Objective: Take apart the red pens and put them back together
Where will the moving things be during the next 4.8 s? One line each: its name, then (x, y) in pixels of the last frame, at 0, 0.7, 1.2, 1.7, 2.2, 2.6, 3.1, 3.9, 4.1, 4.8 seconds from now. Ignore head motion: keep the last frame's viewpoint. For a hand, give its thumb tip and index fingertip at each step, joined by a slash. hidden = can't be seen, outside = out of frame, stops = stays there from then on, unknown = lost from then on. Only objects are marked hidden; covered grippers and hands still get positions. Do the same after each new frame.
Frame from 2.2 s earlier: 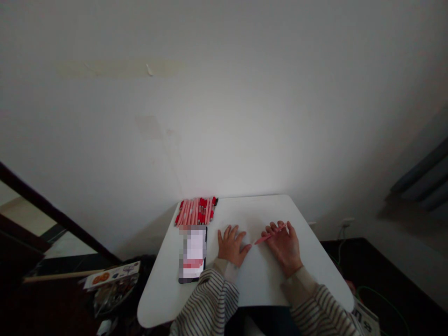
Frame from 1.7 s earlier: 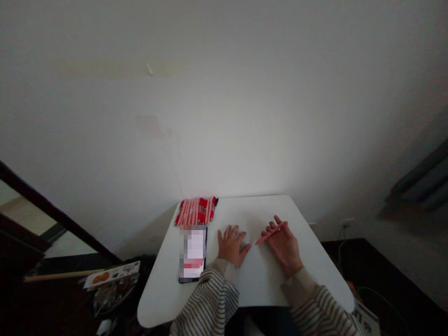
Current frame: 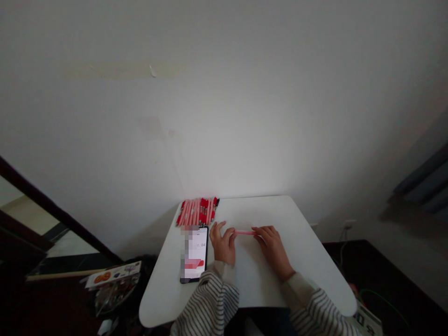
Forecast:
pink pen: (247, 232) (247, 233) (249, 233) (262, 225) (279, 216) (284, 208) (289, 205) (293, 203) (293, 202) (294, 207)
left hand: (233, 232)/(235, 231) (233, 233)/(235, 229) (234, 233)/(236, 228) (252, 222)/(252, 215) (270, 212)/(270, 209) (278, 210)/(278, 204) (283, 207)/(284, 201) (284, 206)/(287, 198) (281, 207)/(283, 200) (245, 227)/(244, 218)
right hand: (255, 236)/(250, 229) (255, 237)/(252, 228) (257, 237)/(254, 233) (270, 229)/(268, 228) (286, 221)/(285, 221) (289, 216)/(288, 214) (295, 215)/(291, 209) (297, 213)/(293, 208) (297, 213)/(294, 207) (267, 222)/(259, 215)

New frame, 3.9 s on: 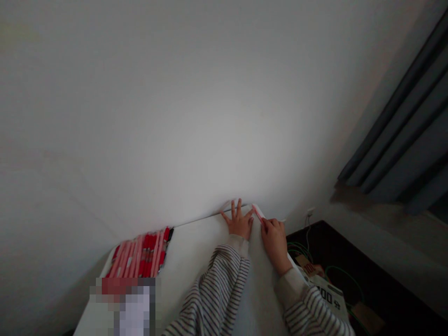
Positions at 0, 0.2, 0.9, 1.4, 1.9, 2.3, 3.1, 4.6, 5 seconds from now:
red pen with clear barrel: hidden hidden hidden hidden hidden hidden hidden (187, 249) (214, 248)
red pen grip sleeve: hidden hidden hidden hidden hidden hidden hidden (181, 256) (207, 253)
left hand: (253, 219)/(254, 209) (249, 222)/(250, 213) (209, 263)/(209, 249) (200, 282)/(198, 266) (199, 283)/(198, 267) (198, 284)/(197, 270) (163, 274)/(164, 266) (175, 266)/(177, 261) (199, 261)/(201, 255)
right hand: (265, 225)/(262, 219) (266, 226)/(262, 218) (235, 249)/(226, 240) (220, 272)/(213, 261) (221, 273)/(213, 261) (221, 271)/(214, 260) (186, 251)/(177, 244) (189, 247)/(186, 244) (216, 246)/(210, 239)

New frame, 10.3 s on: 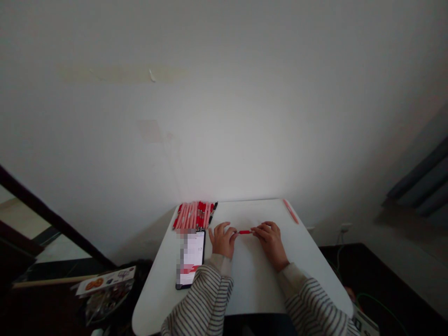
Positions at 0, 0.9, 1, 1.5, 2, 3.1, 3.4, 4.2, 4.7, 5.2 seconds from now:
left hand: (235, 233)/(236, 233) (231, 231)/(232, 231) (230, 232)/(231, 231) (229, 231)/(230, 234) (225, 234)/(226, 234) (227, 238)/(228, 234) (227, 236)/(228, 232) (227, 234)/(226, 231) (233, 232)/(233, 228) (234, 233)/(236, 232)

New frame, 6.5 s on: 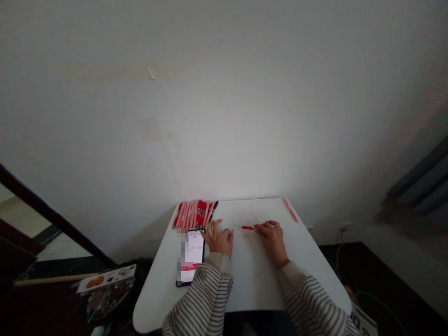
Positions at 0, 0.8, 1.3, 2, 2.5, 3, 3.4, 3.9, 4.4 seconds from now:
red pen with clear barrel: (253, 228) (253, 229) (255, 228) (257, 227) (264, 225) stops
red pen grip sleeve: (247, 228) (247, 229) (249, 228) (251, 227) (258, 222) stops
left hand: (230, 235)/(231, 236) (232, 233)/(233, 232) (237, 234)/(237, 232) (228, 229)/(229, 227) (226, 229)/(227, 227) (232, 235)/(233, 234) stops

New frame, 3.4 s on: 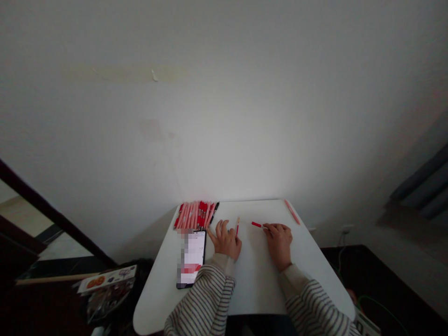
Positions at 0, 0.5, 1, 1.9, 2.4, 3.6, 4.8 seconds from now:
red pen with clear barrel: (262, 227) (262, 227) (262, 227) (253, 233) (257, 231) (258, 229) (252, 233)
red pen grip sleeve: (256, 224) (256, 224) (256, 224) (245, 234) (242, 231) (239, 230) (238, 227)
left hand: (235, 239)/(236, 237) (235, 239)/(235, 237) (236, 237)/(234, 238) (241, 237)/(241, 234) (236, 234)/(237, 231) (240, 235)/(238, 232) (244, 237)/(242, 232)
right hand: (266, 228)/(264, 225) (266, 228)/(264, 226) (266, 228)/(263, 226) (257, 235)/(252, 231) (261, 231)/(257, 229) (262, 230)/(259, 228) (256, 234)/(250, 230)

